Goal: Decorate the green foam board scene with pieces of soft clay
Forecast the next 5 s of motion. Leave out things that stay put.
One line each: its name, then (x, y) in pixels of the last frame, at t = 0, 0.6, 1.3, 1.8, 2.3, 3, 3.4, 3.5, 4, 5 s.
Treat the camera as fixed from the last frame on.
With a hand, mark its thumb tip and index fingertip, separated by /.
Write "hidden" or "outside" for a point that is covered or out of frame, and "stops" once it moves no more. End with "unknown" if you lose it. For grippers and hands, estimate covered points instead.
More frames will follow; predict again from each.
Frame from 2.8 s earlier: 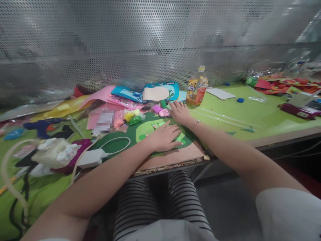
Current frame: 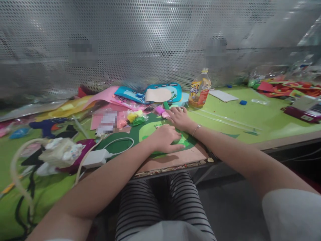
right hand: (167, 118)/(165, 111) (166, 122)/(162, 114) (169, 116)/(166, 108) (171, 112)/(170, 106) (172, 112)/(171, 106) (172, 111)/(171, 106) (172, 113)/(171, 108) (171, 113)/(170, 108) (175, 110)/(173, 106) (184, 115)/(181, 116)

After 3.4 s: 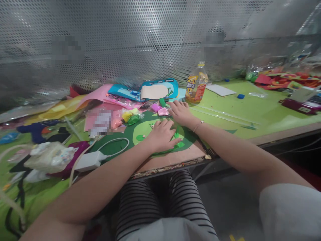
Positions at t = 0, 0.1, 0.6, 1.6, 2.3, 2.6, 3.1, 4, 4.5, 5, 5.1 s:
left hand: (182, 140)/(175, 132) (183, 140)/(176, 133) (185, 144)/(178, 133) (172, 126)/(175, 120) (208, 178)/(196, 148) (195, 171)/(184, 143) (193, 173)/(185, 144) (192, 145)/(176, 128) (190, 143)/(175, 128) (189, 140)/(176, 126) (189, 140)/(176, 125)
right hand: (168, 110)/(167, 105) (168, 111)/(167, 106) (171, 107)/(170, 103) (181, 112)/(178, 113) (171, 111)/(171, 109) (169, 110)/(169, 108) (168, 110)/(169, 112) (167, 119)/(165, 115) (169, 116)/(166, 112) (172, 114)/(169, 110) (171, 115)/(169, 111)

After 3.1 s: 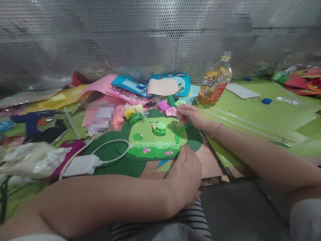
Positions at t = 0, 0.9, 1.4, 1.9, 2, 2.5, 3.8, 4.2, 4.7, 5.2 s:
pink sculpting tool: (181, 114) hidden hidden hidden hidden hidden (177, 113) (177, 125) (181, 123) (180, 124)
left hand: (202, 192)/(194, 154) (204, 158)/(185, 133) (202, 156)/(183, 134) (201, 152)/(185, 131) (201, 151)/(185, 129) (200, 150)/(184, 129) (209, 173)/(190, 157) (210, 173)/(197, 155) (210, 173)/(198, 156) (210, 174)/(198, 158)
right hand: (178, 111)/(179, 114) (175, 121)/(173, 116) (178, 118)/(174, 113) (182, 116)/(178, 111) (181, 117)/(178, 111) (177, 121)/(174, 112) (180, 115)/(175, 117) (175, 115)/(178, 123) (178, 123)/(176, 125) (176, 126)/(173, 128)

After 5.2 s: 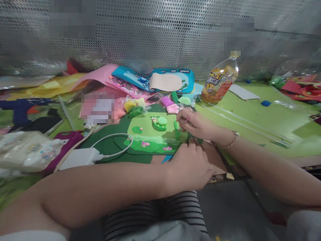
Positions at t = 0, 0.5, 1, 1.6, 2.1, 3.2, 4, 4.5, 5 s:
right hand: (182, 122)/(179, 123) (182, 121)/(179, 123) (182, 123)/(179, 124) (183, 123)/(180, 125) (180, 128)/(179, 131) (182, 134)/(178, 135) (180, 131)/(177, 132) (183, 131)/(177, 131) (186, 115)/(183, 119)

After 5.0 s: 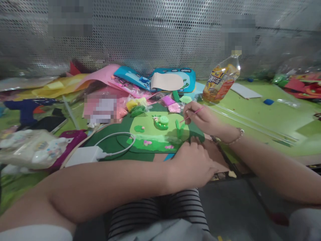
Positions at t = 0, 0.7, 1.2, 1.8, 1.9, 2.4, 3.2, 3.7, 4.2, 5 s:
left hand: (217, 169)/(204, 153) (215, 168)/(195, 150) (215, 168)/(195, 149) (215, 168)/(195, 150) (215, 168)/(195, 150) (216, 168)/(196, 150) (217, 165)/(194, 132) (209, 154)/(191, 128) (210, 151)/(190, 125) (207, 146)/(188, 122)
right hand: (188, 113)/(185, 117) (188, 126)/(182, 131) (187, 127)/(182, 133) (186, 127)/(181, 133) (186, 127)/(181, 133) (188, 122)/(181, 127) (193, 120)/(191, 125) (194, 120)/(195, 126) (189, 122)/(190, 123) (190, 120)/(191, 123)

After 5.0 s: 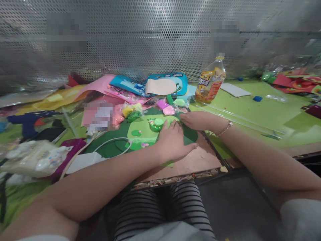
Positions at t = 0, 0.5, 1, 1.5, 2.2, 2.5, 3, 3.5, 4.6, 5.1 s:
left hand: (199, 145)/(181, 124) (199, 146)/(184, 125) (201, 151)/(184, 130) (202, 152)/(185, 129) (202, 151)/(185, 129) (202, 152)/(185, 131) (199, 152)/(186, 129) (217, 174)/(196, 144) (217, 178)/(197, 146) (216, 177)/(197, 147)
right hand: (183, 122)/(185, 124) (183, 117)/(178, 118) (181, 123)/(171, 123) (180, 123)/(172, 120) (179, 123)/(171, 121) (180, 124)/(172, 121) (181, 126)/(173, 122) (181, 125)/(172, 124) (181, 132)/(170, 132) (183, 135)/(170, 138)

